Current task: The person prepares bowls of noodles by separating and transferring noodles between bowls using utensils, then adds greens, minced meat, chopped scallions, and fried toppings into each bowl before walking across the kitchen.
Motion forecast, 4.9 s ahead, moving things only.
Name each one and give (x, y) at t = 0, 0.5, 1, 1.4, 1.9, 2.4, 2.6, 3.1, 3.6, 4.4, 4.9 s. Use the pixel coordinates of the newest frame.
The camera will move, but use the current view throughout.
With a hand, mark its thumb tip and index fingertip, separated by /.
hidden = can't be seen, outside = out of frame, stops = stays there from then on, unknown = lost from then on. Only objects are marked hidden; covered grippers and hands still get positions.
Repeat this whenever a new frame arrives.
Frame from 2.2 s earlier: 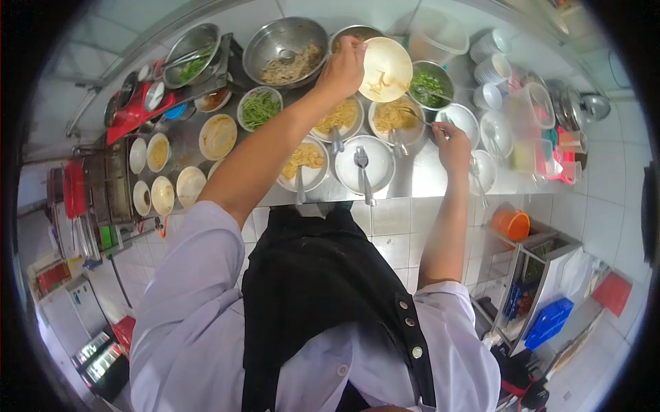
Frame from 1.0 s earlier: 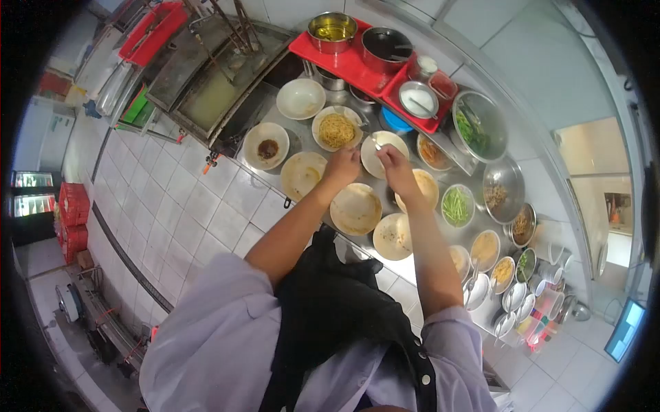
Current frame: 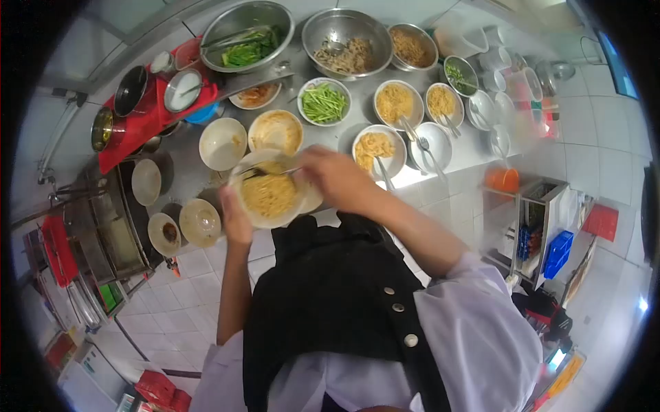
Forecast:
cream mixing bowl: (267, 190) (437, 151) (439, 125) (447, 119) (449, 123) (453, 128) (453, 127) (439, 111) (386, 120) (189, 172) (182, 173)
portion of yellow noodles: (269, 194) (436, 151) (462, 120) (453, 126) (437, 140) (435, 145) (431, 147) stops
metal fork: (270, 171) (448, 151) (491, 128) (483, 135) (444, 148) (449, 150) (441, 151) (454, 142) (453, 143) (228, 158) (225, 149)
left hand: (227, 190)/(237, 181) (426, 133)/(414, 130) (434, 111)/(424, 104) (445, 105)/(438, 95) (454, 116)/(446, 102) (461, 125)/(454, 107) (461, 123)/(454, 106) (438, 102)/(423, 95) (360, 120)/(363, 119) (164, 177)/(168, 181) (178, 169)/(159, 163)
right hand: (305, 175)/(300, 167) (472, 158)/(467, 153) (517, 143)/(509, 137) (507, 149)/(500, 142) (467, 161)/(462, 154) (473, 162)/(466, 156) (465, 161)/(459, 156) (472, 154)/(466, 149) (474, 155)/(470, 148) (244, 160)/(242, 150) (237, 35)/(230, 22)

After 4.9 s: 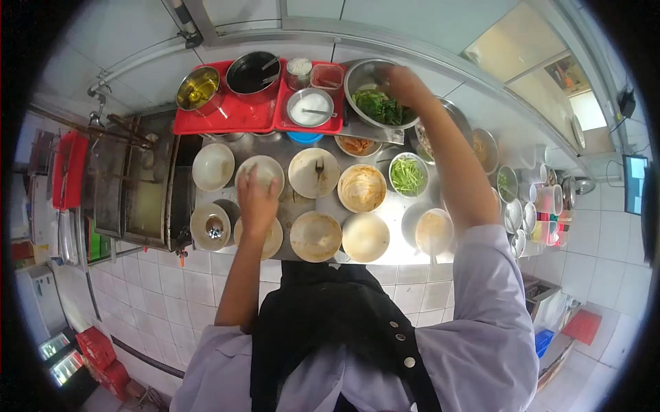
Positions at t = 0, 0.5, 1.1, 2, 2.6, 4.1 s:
steel bowl of leafy greens: (382, 94) (382, 95) (433, 189) (434, 237) (403, 234) (425, 232)
metal tongs: (377, 87) (400, 88) (469, 209) (454, 240) (499, 210) (464, 244)
left hand: (275, 178)/(256, 162) (384, 115)/(391, 126) (410, 213)/(407, 211) (410, 257)/(408, 256) (384, 258)/(379, 258) (404, 256)/(399, 253)
right hand: (379, 89)/(376, 73) (398, 94)/(401, 84) (464, 216)/(466, 202) (456, 247)/(457, 235) (491, 214)/(491, 207) (461, 253)/(464, 239)

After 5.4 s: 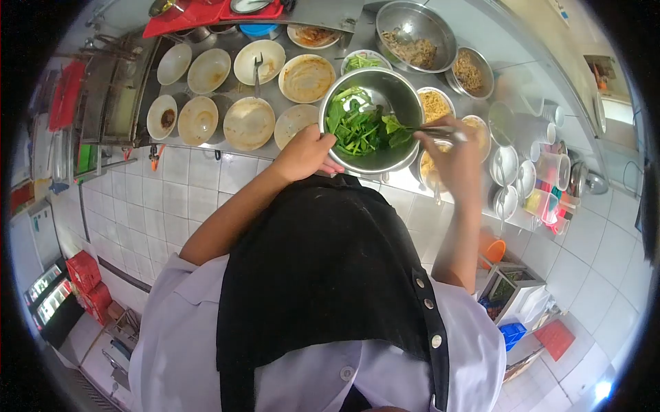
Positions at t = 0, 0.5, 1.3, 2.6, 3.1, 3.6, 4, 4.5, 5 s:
steel bowl of leafy greens: (371, 122) (383, 126) (386, 132) (350, 138) (352, 135) (356, 138) stops
metal tongs: (431, 131) (428, 144) (457, 143) (435, 93) (456, 97) (448, 100) (445, 86) (441, 93) (444, 93)
left hand: (332, 137)/(337, 140) (342, 139)/(343, 142) (348, 142)/(347, 146) (320, 160)/(321, 161) (322, 158)/(323, 159) (326, 160)/(327, 160) stops
right hand: (420, 136)/(432, 127) (409, 149)/(424, 132) (455, 141)/(455, 141) (432, 94)/(441, 87) (457, 101)/(460, 96) (445, 104)/(450, 95) (440, 92)/(445, 84) (433, 97)/(438, 91) (438, 97)/(445, 92)

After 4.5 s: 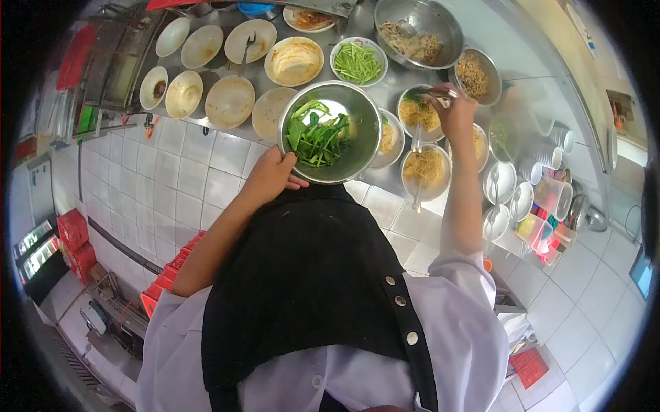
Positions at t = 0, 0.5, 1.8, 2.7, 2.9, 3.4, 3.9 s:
steel bowl of leafy greens: (331, 133) (333, 132) (342, 130) (341, 154) (342, 152) (337, 131) (328, 122)
metal tongs: (437, 93) (441, 93) (365, 157) (363, 155) (378, 149) (471, 175) (453, 167)
left hand: (293, 153)/(297, 154) (296, 153)/(299, 150) (292, 144)/(299, 146) (293, 145)/(297, 151) (295, 144)/(298, 151) (293, 134)/(296, 138) (287, 136)/(291, 140)
right hand: (428, 96)/(435, 91) (434, 97)/(442, 93) (362, 166)/(366, 148) (363, 163)/(365, 142) (369, 157)/(377, 140) (463, 178)/(471, 174) (450, 172)/(458, 168)

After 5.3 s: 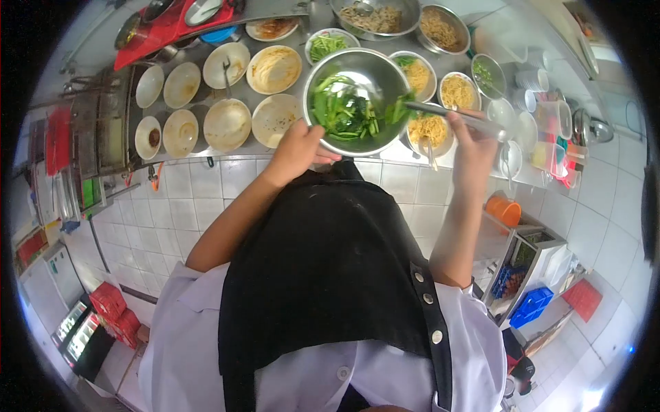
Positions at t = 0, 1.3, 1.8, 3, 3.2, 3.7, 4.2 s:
steel bowl of leafy greens: (358, 102) (340, 98) (338, 100) (348, 99) (349, 101) (351, 102) (355, 103)
metal tongs: (456, 117) (491, 119) (490, 119) (459, 118) (454, 117) (467, 117) (457, 118)
right hand: (450, 114)/(456, 112) (486, 120)/(493, 117) (481, 119)/(490, 114) (455, 123)/(461, 116) (449, 121)/(455, 115) (461, 122)/(468, 116) (452, 119)/(458, 114)

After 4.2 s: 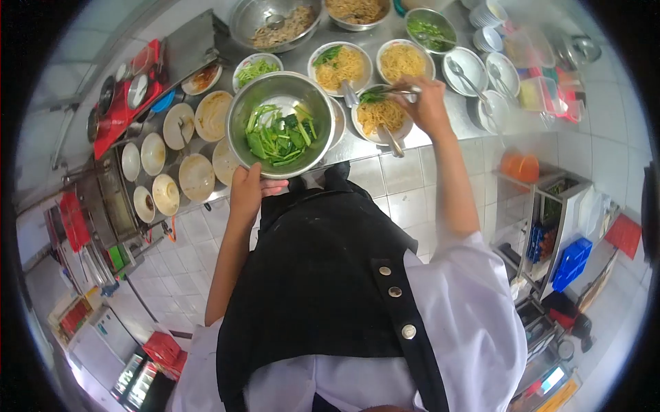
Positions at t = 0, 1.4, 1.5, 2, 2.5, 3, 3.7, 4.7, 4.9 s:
steel bowl of leafy greens: (280, 125) (284, 138) (283, 139) (305, 129) (339, 104) (344, 94) (306, 122) (309, 126) (313, 121)
metal tongs: (398, 93) (304, 161) (315, 157) (309, 152) (390, 105) (433, 44) (421, 26) (407, 41) (414, 60)
left hand: (259, 162)/(265, 162) (256, 172)/(263, 175) (255, 172)/(264, 175) (276, 166)/(283, 165) (312, 143)/(318, 141) (324, 130)/(332, 129) (292, 161)/(299, 163) (296, 168)/(304, 165) (298, 163)/(307, 160)
right hand: (393, 97)/(397, 88) (295, 163)/(305, 157) (301, 160)/(312, 155) (298, 156)/(316, 143) (378, 106)/(389, 105) (433, 40)/(430, 43) (417, 30)/(419, 28) (408, 44)/(407, 34) (392, 73)/(390, 52)

